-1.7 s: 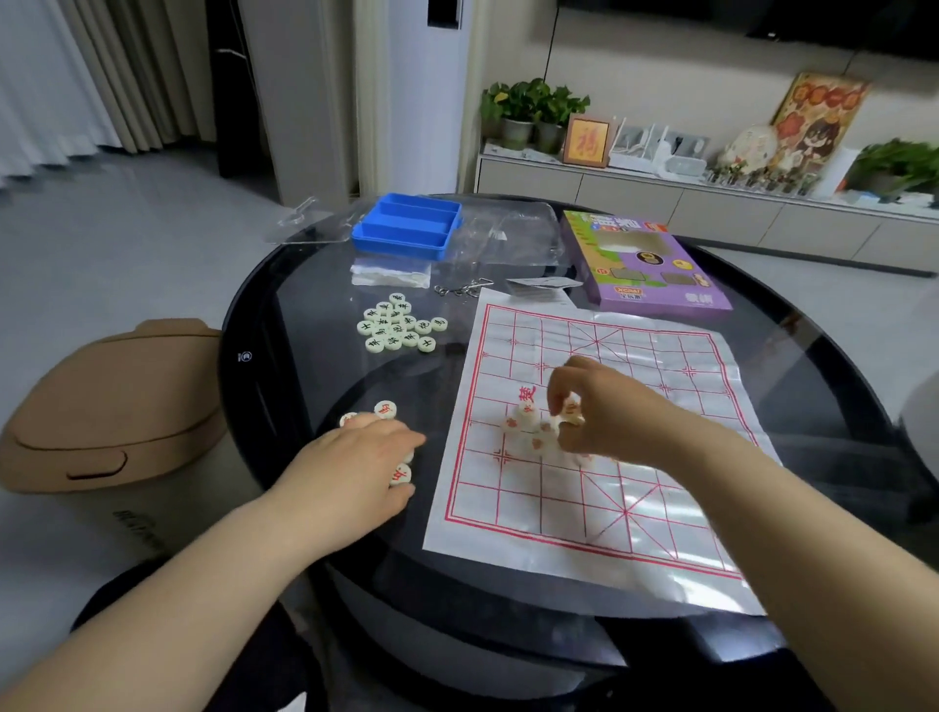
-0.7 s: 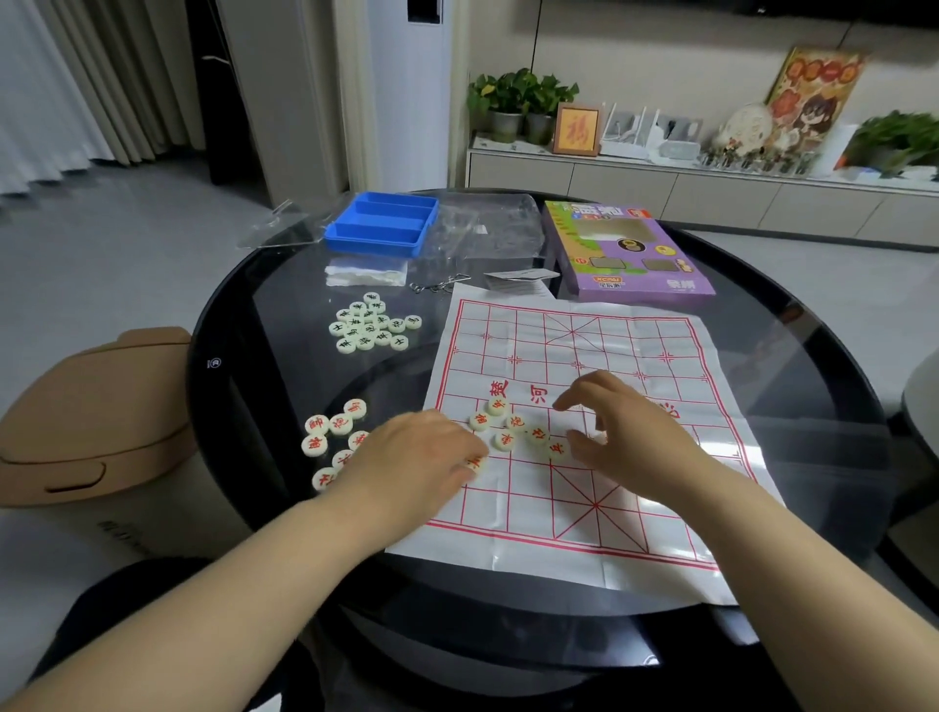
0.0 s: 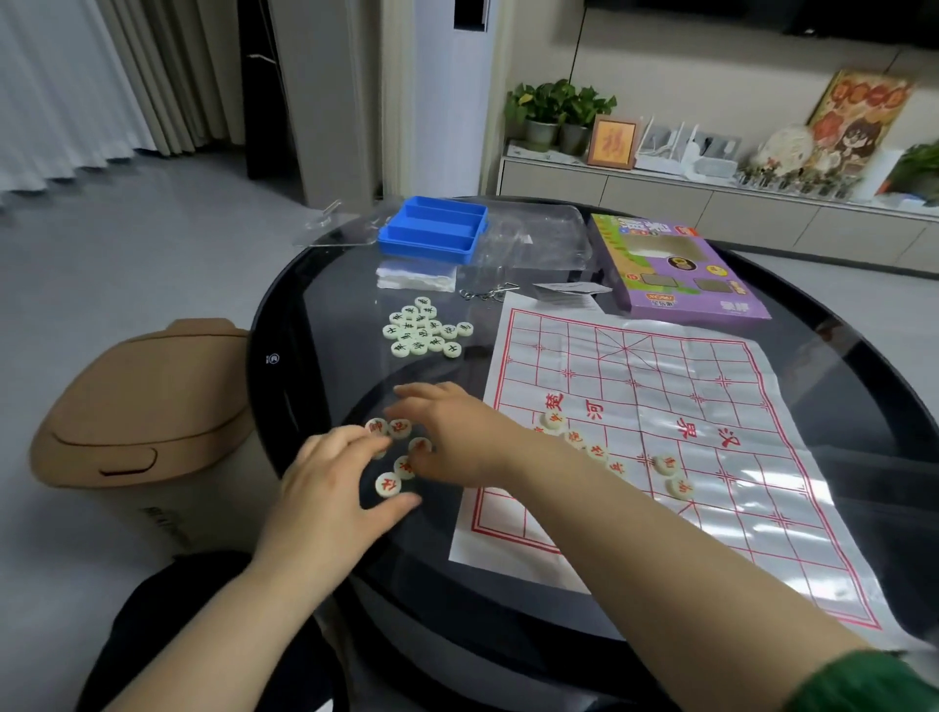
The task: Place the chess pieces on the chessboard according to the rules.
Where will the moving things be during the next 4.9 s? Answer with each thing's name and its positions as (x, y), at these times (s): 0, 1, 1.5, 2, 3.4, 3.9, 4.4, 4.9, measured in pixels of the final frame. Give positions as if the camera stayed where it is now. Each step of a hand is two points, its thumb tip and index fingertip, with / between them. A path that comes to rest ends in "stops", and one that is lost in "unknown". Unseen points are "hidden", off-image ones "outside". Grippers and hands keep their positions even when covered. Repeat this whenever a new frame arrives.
red advisor chess piece: (387, 483) (363, 457) (416, 470) (555, 504) hidden hidden (550, 502) (550, 502)
red horse chess piece: hidden (395, 448) (479, 421) hidden hidden hidden hidden hidden
red soldier chess piece: hidden (414, 435) (502, 418) hidden hidden hidden hidden hidden
red elephant chess piece: hidden hidden hidden (376, 442) hidden (373, 424) (397, 418) (520, 462)
red general chess piece: hidden hidden (374, 420) (374, 420) (374, 420) (389, 418) (420, 414) (549, 462)
red cannon chess piece: hidden hidden hidden (393, 444) (393, 444) (405, 422) (491, 404) (735, 502)
red soldier chess piece: hidden hidden hidden (398, 431) hidden (424, 420) (521, 450) (626, 483)
left hand: (413, 489)/(388, 426) (370, 468)/(377, 429) (422, 475)/(432, 435) (561, 489)/(566, 431) (376, 410)/(383, 363) (397, 409)/(394, 395) (431, 410)/(426, 398) (732, 503)/(719, 479)
right hand: (409, 446)/(377, 400) (410, 432)/(390, 406) (469, 411)/(453, 400) (569, 469)/(554, 436) (390, 431)/(375, 397) (401, 415)/(397, 398) (482, 398)/(472, 383) (714, 490)/(696, 469)

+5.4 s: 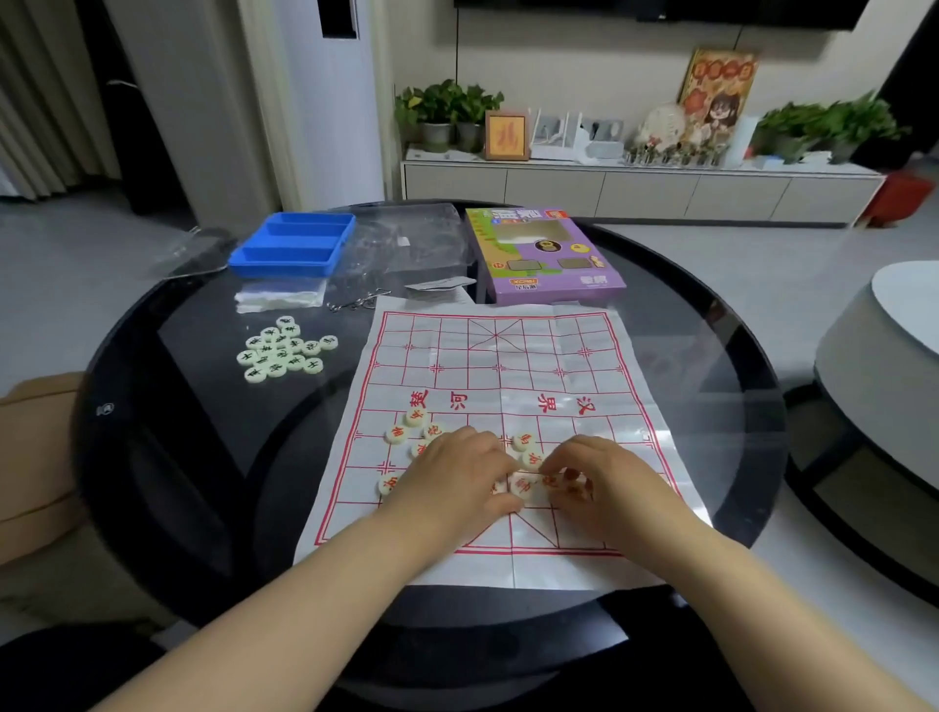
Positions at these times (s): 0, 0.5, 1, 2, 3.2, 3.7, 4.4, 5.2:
red soldier chess piece: (575, 482) (555, 495) stops
left hand: (537, 476)/(535, 440) (391, 401)/(395, 381) (283, 363)/(275, 332) (299, 358)/(306, 333) (254, 370)/(260, 347) (269, 359)/(278, 326) (275, 362)/(281, 339) (287, 377)/(285, 363)
right hand: (542, 473)/(523, 451) (502, 421)/(485, 401) (334, 350)/(296, 313) (407, 328)/(384, 326) (313, 350)/(303, 343) (288, 363)/(289, 346) (363, 331)/(353, 325) (375, 345)/(368, 325)

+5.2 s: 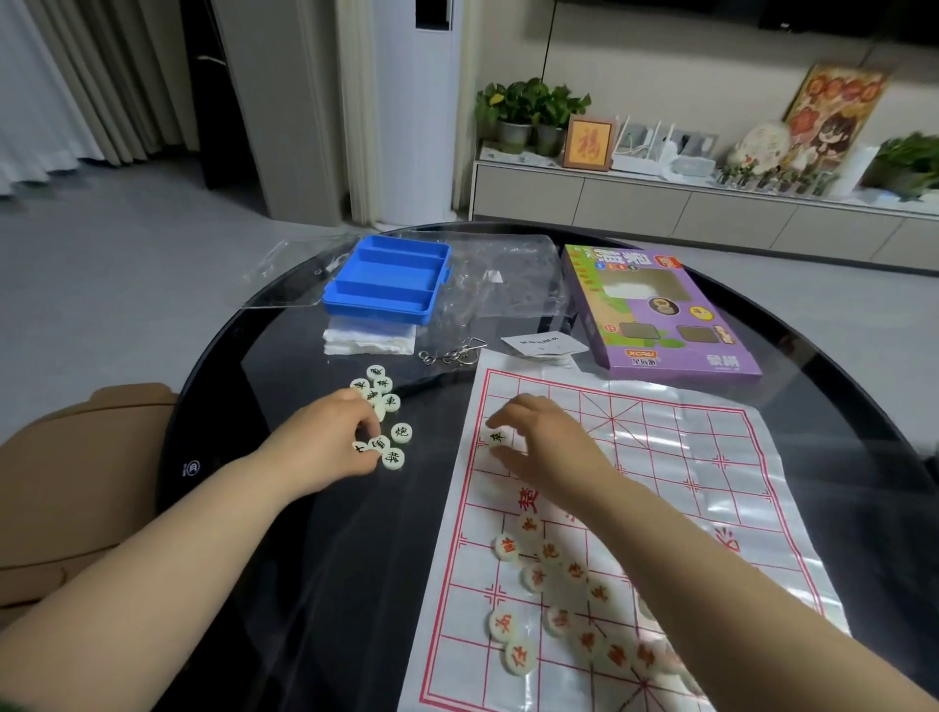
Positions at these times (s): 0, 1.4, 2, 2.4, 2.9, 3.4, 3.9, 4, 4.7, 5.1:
black advisor chess piece: (361, 446) (511, 466) hidden hidden hidden hidden (510, 466) stops
black-lettered chess piece: hidden hidden hidden (358, 418) (359, 417) (376, 423) (532, 425) (532, 431) hidden hidden
black-lettered chess piece: hidden hidden hidden (391, 402) (412, 404) (435, 407) (628, 453) (629, 453) hidden hidden
left hand: (380, 453)/(381, 438) (531, 464)/(529, 417) (366, 457)/(363, 434) (359, 426)/(350, 396) (370, 411)/(367, 381) (387, 420)/(387, 406) (545, 425)/(543, 402) (544, 433)/(541, 411) (490, 427)/(485, 383) (361, 407)/(349, 363)
right hand: (486, 434)/(475, 403) (553, 444)/(536, 414) (384, 401)/(365, 372) (394, 452)/(393, 453) (386, 403)/(386, 393) (432, 399)/(419, 378) (612, 453)/(593, 429) (611, 450)/(594, 428) (559, 420)/(543, 394) (411, 387)/(388, 363)

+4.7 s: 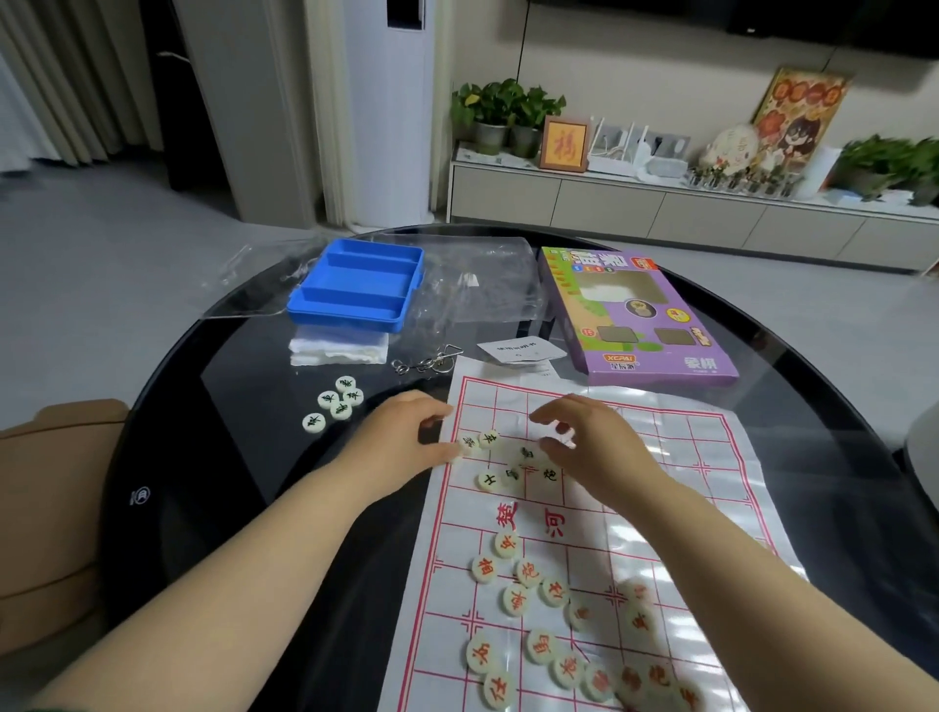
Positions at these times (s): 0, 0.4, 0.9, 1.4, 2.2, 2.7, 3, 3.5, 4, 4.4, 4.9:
black-lettered chess piece: hidden hidden hidden (353, 418) (369, 431) (372, 434) (382, 435) (551, 437) (563, 430) (563, 448) (563, 448)
black-lettered chess piece: hidden hidden (321, 401) (333, 414) (345, 437) (355, 438) (361, 440) (424, 443) (489, 446) (542, 448) (542, 448)
black-lettered chess piece: hidden hidden hidden (361, 401) (392, 427) (399, 426) (528, 414) (612, 450) (605, 448) (590, 469) (590, 469)
black-lettered chess piece: hidden hidden hidden hidden (406, 424) (412, 423) (544, 413) (641, 456) (643, 451) (640, 470) (636, 493)
left hand: (466, 440)/(461, 393) (329, 421)/(316, 375) (342, 405)/(325, 355) (355, 409)/(361, 376) (379, 434)/(371, 393) (387, 427)/(380, 409) (397, 433)/(391, 421) (569, 441)/(558, 416) (568, 430)/(553, 404) (503, 448)/(509, 425) (462, 506)/(468, 481)
right hand: (537, 430)/(521, 403) (382, 399)/(358, 374) (362, 401)/(339, 382) (375, 404)/(361, 380) (410, 424)/(396, 402) (404, 417)/(397, 409) (529, 409)/(514, 391) (600, 443)/(579, 418) (595, 446)/(578, 413) (610, 455)/(596, 426) (636, 450)/(618, 419)

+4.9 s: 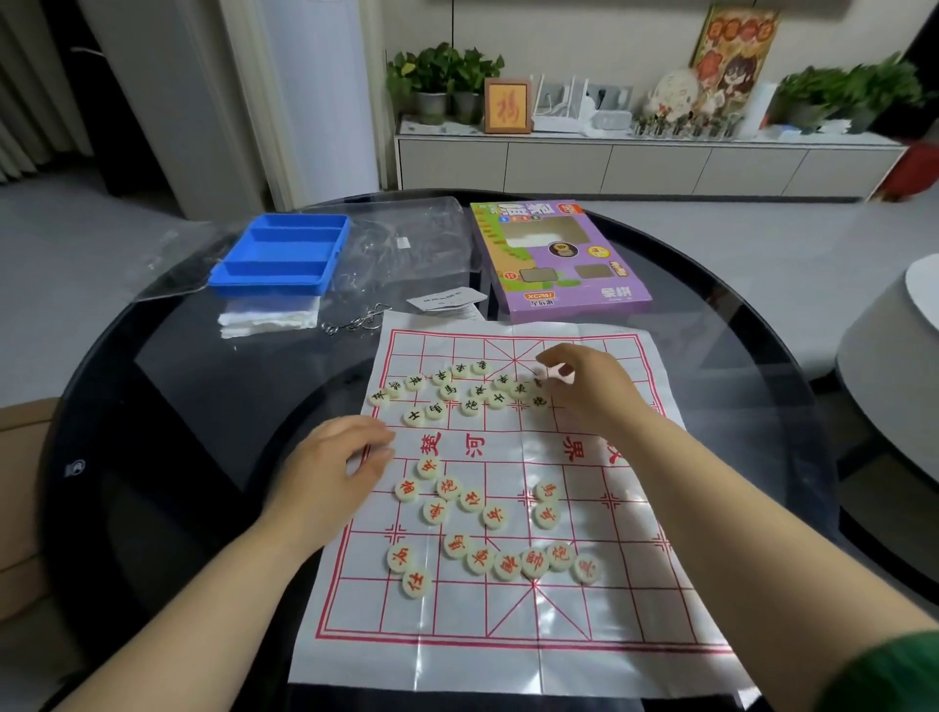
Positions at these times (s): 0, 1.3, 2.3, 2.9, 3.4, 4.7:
red cannon chess piece: (559, 555) (559, 555) (559, 555) (559, 555) (559, 555) (641, 524)
red soldier chess piece: (585, 568) (586, 563) (657, 473) (662, 484) hidden hidden
left hand: (384, 438)/(391, 417) (415, 519)/(397, 443) (411, 555)/(383, 446) (396, 543)/(383, 446) (389, 538)/(376, 452) (385, 548)/(387, 483)
right hand: (548, 372)/(534, 347) (570, 552)/(564, 506) (640, 471)/(639, 458) (649, 484)/(647, 464) (591, 498)/(575, 465) (628, 522)/(607, 500)

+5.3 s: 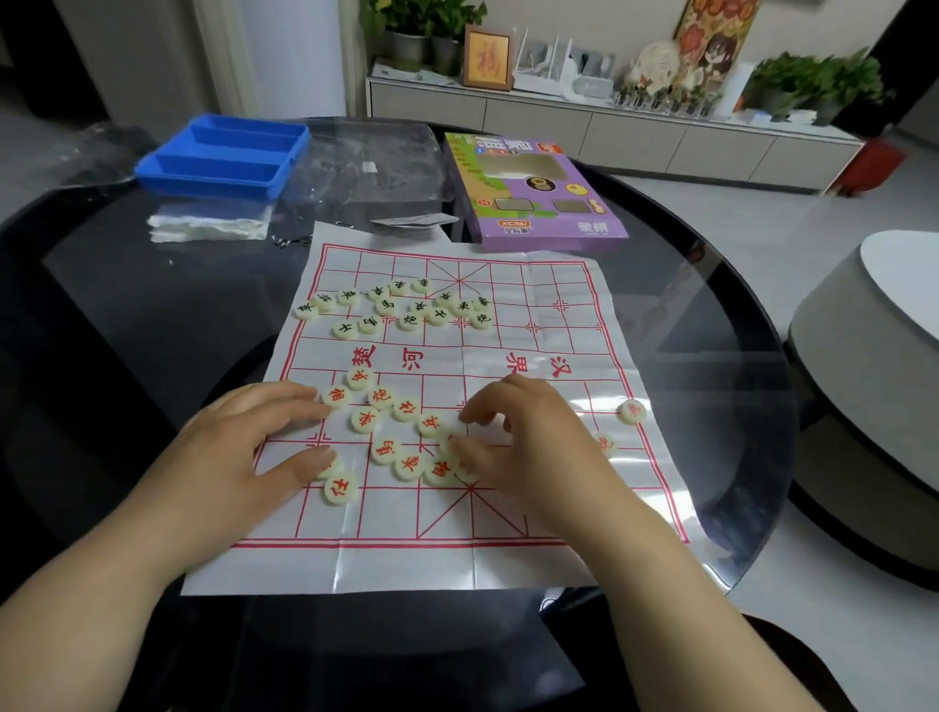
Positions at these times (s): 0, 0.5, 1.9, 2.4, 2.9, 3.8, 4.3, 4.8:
red chariot chess piece: (497, 402) (497, 402) (497, 402) (486, 394) (642, 509) hidden hidden hidden
red soldier chess piece: (452, 442) (449, 439) (553, 406) stops
red general chess piece: (477, 469) (477, 469) (477, 469) (477, 469) (477, 469) (477, 469) (476, 508) hidden
left hand: (331, 450)/(340, 388) (325, 447)/(339, 388) (325, 453)/(336, 396) (321, 450)/(337, 389) (384, 489)/(380, 453) (394, 536)/(394, 499) (368, 556)/(366, 499) (345, 532)/(345, 469)
right hand: (445, 422)/(443, 395) (433, 426)/(438, 388) (535, 373)/(543, 341) (474, 372)/(486, 352) (614, 510)/(607, 486) (495, 467)/(487, 411) (457, 490)/(443, 453) (436, 491)/(439, 438)

